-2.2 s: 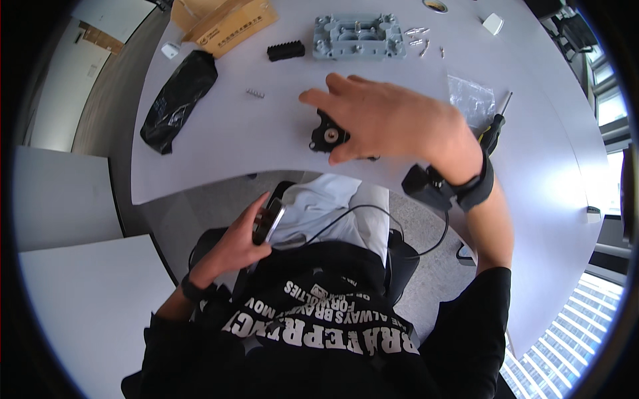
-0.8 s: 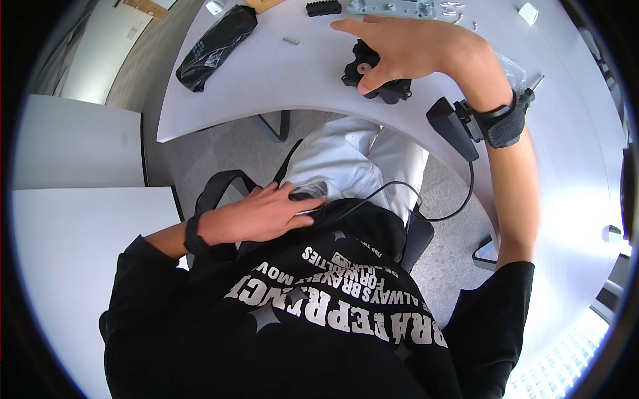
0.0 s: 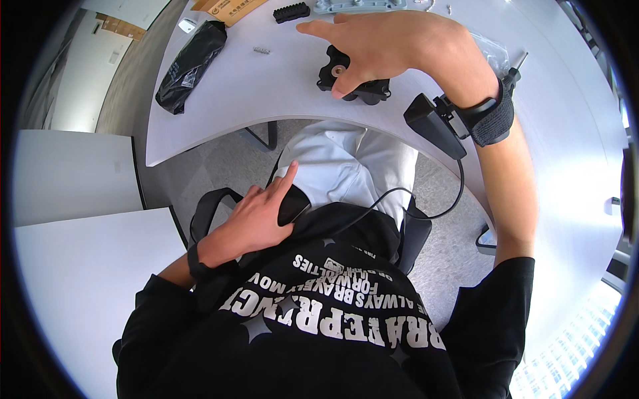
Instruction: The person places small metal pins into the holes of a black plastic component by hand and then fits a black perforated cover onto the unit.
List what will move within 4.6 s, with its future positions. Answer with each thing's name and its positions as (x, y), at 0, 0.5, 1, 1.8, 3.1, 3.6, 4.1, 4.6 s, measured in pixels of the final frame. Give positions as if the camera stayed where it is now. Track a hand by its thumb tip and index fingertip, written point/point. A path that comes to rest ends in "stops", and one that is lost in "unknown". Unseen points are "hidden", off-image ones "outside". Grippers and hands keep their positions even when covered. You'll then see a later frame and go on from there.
small metal pin: hidden hidden hidden hidden hidden (440, 19) (440, 7) (338, 44)
left hand: (289, 219)/(294, 158) (292, 208)/(304, 166) (296, 184)/(303, 174) (298, 184)/(302, 172) (350, 119)/(325, 40) (352, 119)/(339, 44) (355, 115)/(339, 34) (351, 115)/(331, 33)
right hand: (344, 90)/(315, 28) (340, 85)/(310, 24) (342, 90)/(313, 26) (353, 108)/(312, 39) (339, 81)/(334, 28) (440, 19)/(441, 12) (444, 8)/(444, 7) (354, 38)/(341, 32)

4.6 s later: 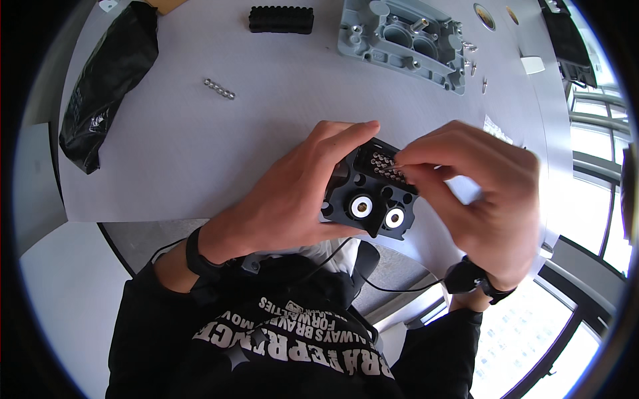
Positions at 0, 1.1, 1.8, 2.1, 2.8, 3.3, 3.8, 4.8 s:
small metal pin: (484, 86) (484, 86) (482, 83) (484, 93) (388, 160) (383, 155) hidden hidden
small metal pin: (473, 70) (473, 70) (473, 70) (473, 70) (473, 70) (473, 70) (473, 70) (473, 100)
right hand: (419, 164)/(412, 156) (410, 172)/(403, 154) (485, 89)/(486, 74) (486, 93)/(486, 89) (415, 157)/(409, 155) (400, 151)/(401, 150) (475, 109)/(482, 94) (477, 98)/(477, 91)

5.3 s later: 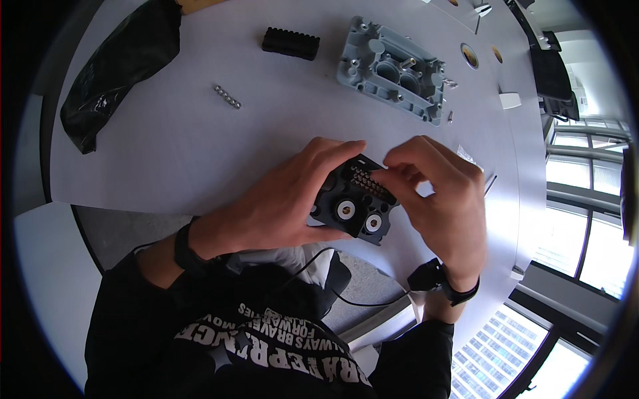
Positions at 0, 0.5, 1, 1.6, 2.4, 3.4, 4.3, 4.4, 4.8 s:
small metal pin: hidden hidden hidden (442, 114) (362, 170) hidden hidden hidden hidden
small metal pin: (450, 117) (450, 117) (450, 117) (450, 117) (450, 117) (450, 117) (449, 123) (417, 154) (362, 171)
right hand: (387, 173)/(393, 160) (366, 176)/(367, 161) (451, 132)/(454, 117) (446, 117)/(445, 111) (378, 174)/(377, 165) (468, 128)/(471, 115) (463, 117)/(464, 118) (434, 141)/(437, 142) (373, 172)/(376, 168)

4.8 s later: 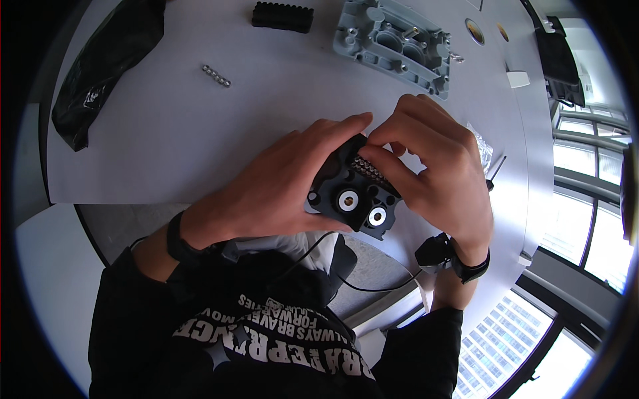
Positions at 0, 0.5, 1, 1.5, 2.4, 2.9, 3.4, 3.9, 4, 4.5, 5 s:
small metal pin: hidden hidden hidden hidden (460, 96) (468, 98) (380, 159) hidden hidden hidden hidden
right hand: (376, 148)/(378, 142) (370, 160)/(379, 149) (463, 85)/(466, 60) (450, 84)/(458, 53) (462, 96)/(465, 86) (469, 98)/(473, 101) (405, 157)/(399, 149) (377, 161)/(373, 147) (377, 163)/(372, 150) (482, 110)/(478, 86) (454, 85)/(450, 53)

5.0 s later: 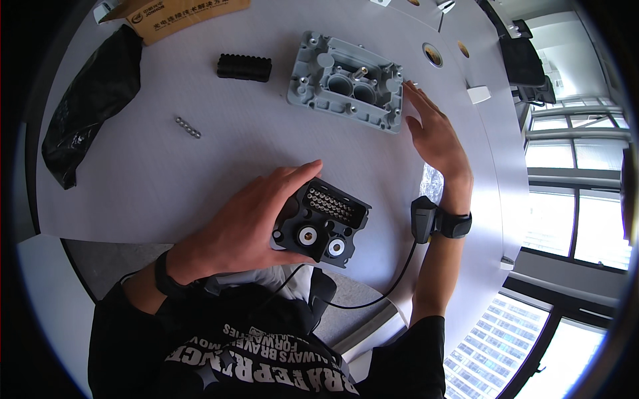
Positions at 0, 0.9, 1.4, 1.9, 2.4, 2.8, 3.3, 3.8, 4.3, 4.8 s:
grey plastic housing: (346, 81) (346, 81) (346, 81) (346, 81) (346, 81) (346, 81) (343, 81) (332, 77) stops
small metal pin: hidden (416, 117) (416, 121) (367, 178) hidden hidden hidden hidden hidden hidden
small metal pin: hidden hidden hidden hidden hidden hidden hidden (390, 116) (385, 127) (381, 140)
left hand: (309, 257)/(320, 158) (302, 254)/(316, 163) (298, 254)/(306, 157) (308, 254)/(314, 151) (307, 258)/(322, 158) (309, 254)/(321, 155) (302, 256)/(317, 161) (302, 254)/(316, 160) (307, 256)/(319, 160) (310, 257)/(322, 160)
right hand: (412, 113)/(407, 82) (423, 118)/(419, 107) (428, 124)/(429, 122) (384, 172)/(379, 167) (338, 205)/(336, 198) (341, 191)/(340, 184) (387, 134)/(392, 101) (398, 127)/(397, 106) (391, 123)/(390, 118) (394, 149)/(395, 142)

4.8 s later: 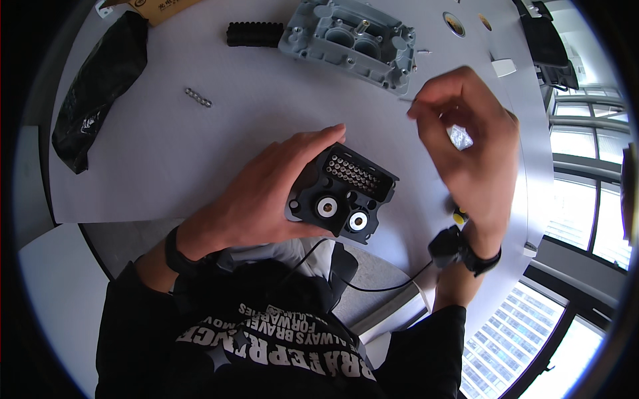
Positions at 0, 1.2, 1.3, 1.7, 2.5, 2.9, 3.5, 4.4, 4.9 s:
small metal pin: (414, 64) hidden hidden (424, 93) hidden hidden hidden hidden hidden
small metal pin: (424, 52) (424, 52) (424, 52) (424, 52) (424, 52) (424, 52) (424, 52) (416, 53) (429, 65)
left hand: (330, 230)/(342, 122) (327, 226)/(340, 123) (327, 226)/(339, 125) (329, 224)/(341, 123) (328, 225)/(343, 122) (321, 225)/(339, 123) (328, 223)/(334, 155) (329, 226)/(341, 145) (330, 224)/(341, 144)
right hand: (419, 111)/(420, 102) (424, 88)/(418, 63) (417, 92)/(410, 63) (429, 92)/(422, 79) (403, 149)/(389, 135) (451, 104)/(444, 88) (432, 78)/(430, 53) (423, 67)/(412, 53) (431, 64)/(428, 56)

